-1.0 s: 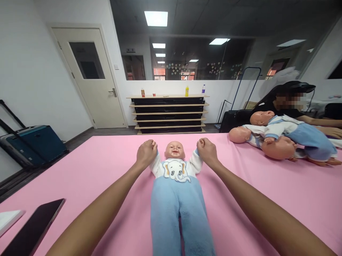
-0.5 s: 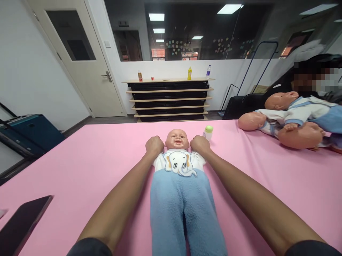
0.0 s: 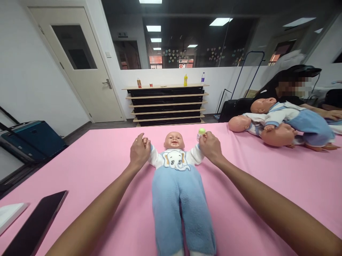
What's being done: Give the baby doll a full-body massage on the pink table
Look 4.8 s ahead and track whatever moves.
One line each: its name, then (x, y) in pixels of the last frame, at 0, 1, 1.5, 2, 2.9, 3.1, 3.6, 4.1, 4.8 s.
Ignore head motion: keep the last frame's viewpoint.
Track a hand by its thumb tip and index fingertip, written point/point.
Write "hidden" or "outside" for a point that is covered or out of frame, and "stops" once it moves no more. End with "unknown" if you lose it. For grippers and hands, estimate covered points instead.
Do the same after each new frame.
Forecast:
left hand: (149, 141)/(146, 134) (146, 193)/(148, 194) (148, 148)/(149, 143) (132, 154)/(133, 155) (158, 158)/(158, 162) (154, 159)/(153, 163) (140, 147)/(139, 147) (156, 158)/(154, 162) (131, 160)/(133, 161)
right hand: (203, 137)/(203, 138) (211, 187)/(211, 184) (210, 145)/(207, 140) (219, 149)/(218, 151) (193, 155)/(194, 159) (199, 156)/(201, 159) (204, 142)/(202, 143) (193, 157)/(193, 159) (215, 154)/(214, 156)

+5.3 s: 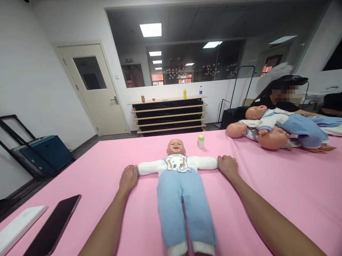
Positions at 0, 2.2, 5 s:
left hand: (136, 165)/(137, 168) (133, 250)/(132, 233) outside
right hand: (220, 156)/(222, 161) (217, 150)/(220, 156) (218, 160)/(220, 161)

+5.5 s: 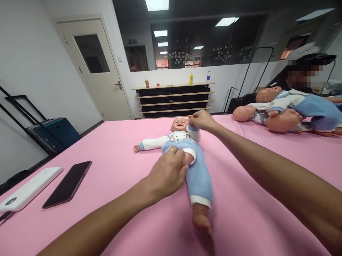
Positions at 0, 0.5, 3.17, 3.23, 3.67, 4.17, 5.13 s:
left hand: (183, 165)/(183, 165) (175, 167)/(174, 169) (196, 158)/(196, 156) (192, 159)/(192, 157) (143, 200)/(141, 197) (148, 207)/(145, 207) (141, 146)/(141, 142)

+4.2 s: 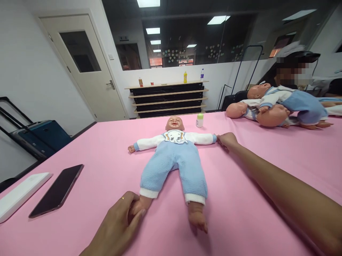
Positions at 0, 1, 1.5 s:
left hand: (142, 208)/(140, 208) (136, 146)/(135, 142) (136, 135)/(135, 134)
right hand: (215, 136)/(220, 138) (218, 200)/(215, 178) (229, 186)/(229, 181)

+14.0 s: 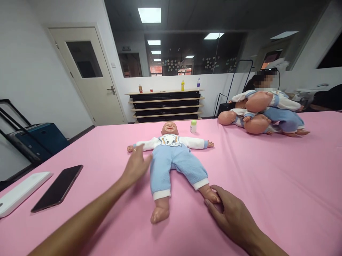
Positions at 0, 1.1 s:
left hand: (150, 155)/(145, 145) (159, 213)/(161, 187)
right hand: (211, 202)/(211, 199) (210, 217)/(204, 202)

